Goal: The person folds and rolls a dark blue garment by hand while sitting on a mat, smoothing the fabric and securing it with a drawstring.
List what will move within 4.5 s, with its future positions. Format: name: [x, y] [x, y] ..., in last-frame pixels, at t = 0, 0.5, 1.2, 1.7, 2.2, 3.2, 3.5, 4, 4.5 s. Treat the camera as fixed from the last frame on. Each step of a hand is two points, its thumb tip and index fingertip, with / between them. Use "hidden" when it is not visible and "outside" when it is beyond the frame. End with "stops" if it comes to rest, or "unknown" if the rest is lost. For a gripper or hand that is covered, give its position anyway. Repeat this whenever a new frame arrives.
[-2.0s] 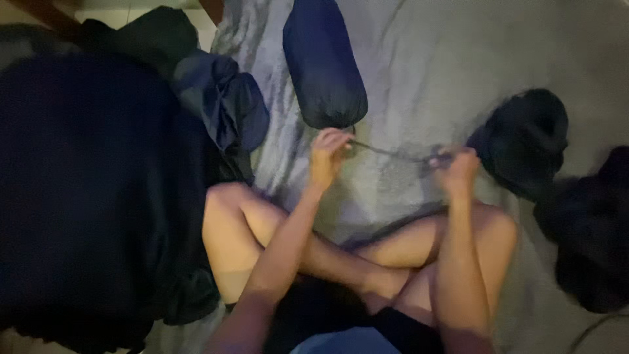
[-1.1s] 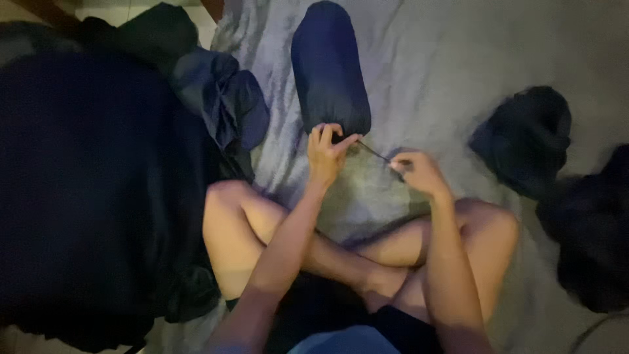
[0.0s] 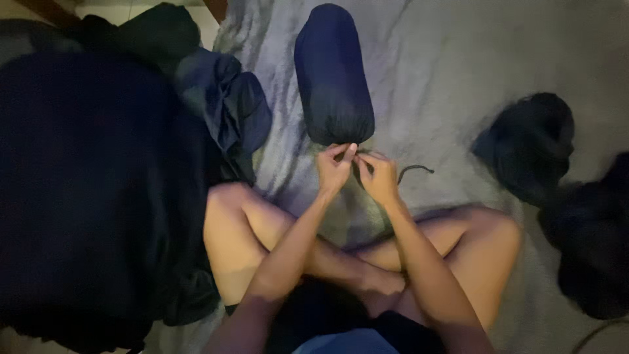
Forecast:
left hand: [354, 145]/[355, 147] [354, 144]/[355, 149] [352, 151]/[351, 152] [344, 161]/[344, 163] [349, 160]/[348, 159] [345, 157]/[348, 157] stops
right hand: [358, 156]/[355, 156] [360, 160]/[360, 160] [387, 151]/[382, 149] [344, 145]/[336, 144] [353, 158]/[351, 152] [351, 152]/[356, 147] [353, 152]/[358, 149] [357, 156]/[354, 155] [349, 156]/[350, 154]

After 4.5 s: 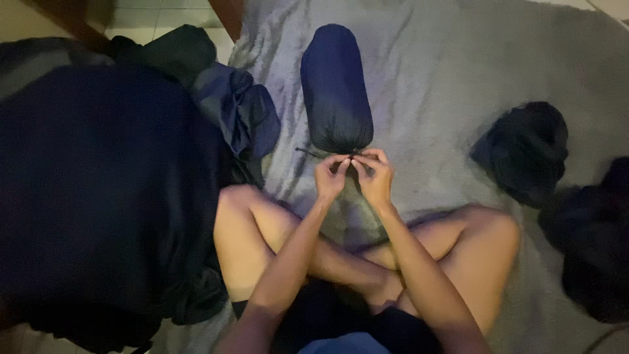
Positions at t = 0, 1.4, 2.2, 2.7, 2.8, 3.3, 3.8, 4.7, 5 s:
left hand: [348, 158]/[350, 156] [359, 167]/[363, 157] [351, 156]/[360, 155] [348, 155]/[349, 162] [348, 149]/[355, 159] [348, 149]/[350, 155] [342, 150]/[346, 155] [347, 157]/[358, 170] [364, 155]/[363, 156]
right hand: [353, 158]/[354, 156] [364, 158]/[364, 158] [364, 159]/[365, 167] [365, 161]/[369, 168] [364, 160]/[367, 168] [361, 165]/[366, 162] [384, 150]/[387, 150] [385, 144]/[371, 145] [382, 148]/[370, 149]

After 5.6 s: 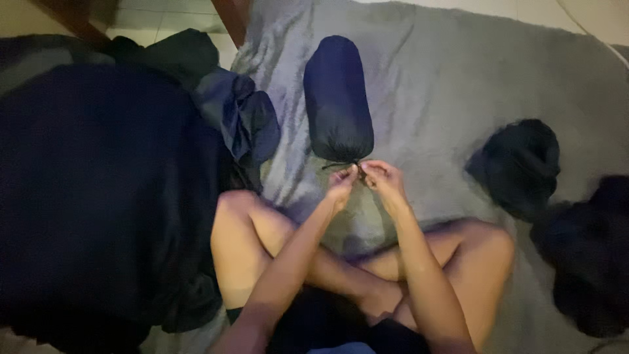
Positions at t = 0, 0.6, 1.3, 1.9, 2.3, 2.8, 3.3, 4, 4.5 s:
left hand: [360, 161]/[357, 172] [366, 163]/[366, 168] [360, 161]/[357, 167] [369, 169]/[367, 171] [365, 164]/[367, 168] [368, 167]/[364, 168] [360, 163]/[363, 164] [361, 159]/[366, 166] [362, 157]/[364, 160]
right hand: [362, 165]/[362, 166] [374, 167]/[373, 172] [375, 169]/[385, 183] [374, 167]/[376, 177] [371, 173]/[380, 182] [379, 171]/[384, 172] [365, 173]/[362, 175] [358, 172]/[357, 179] [364, 170]/[365, 184]

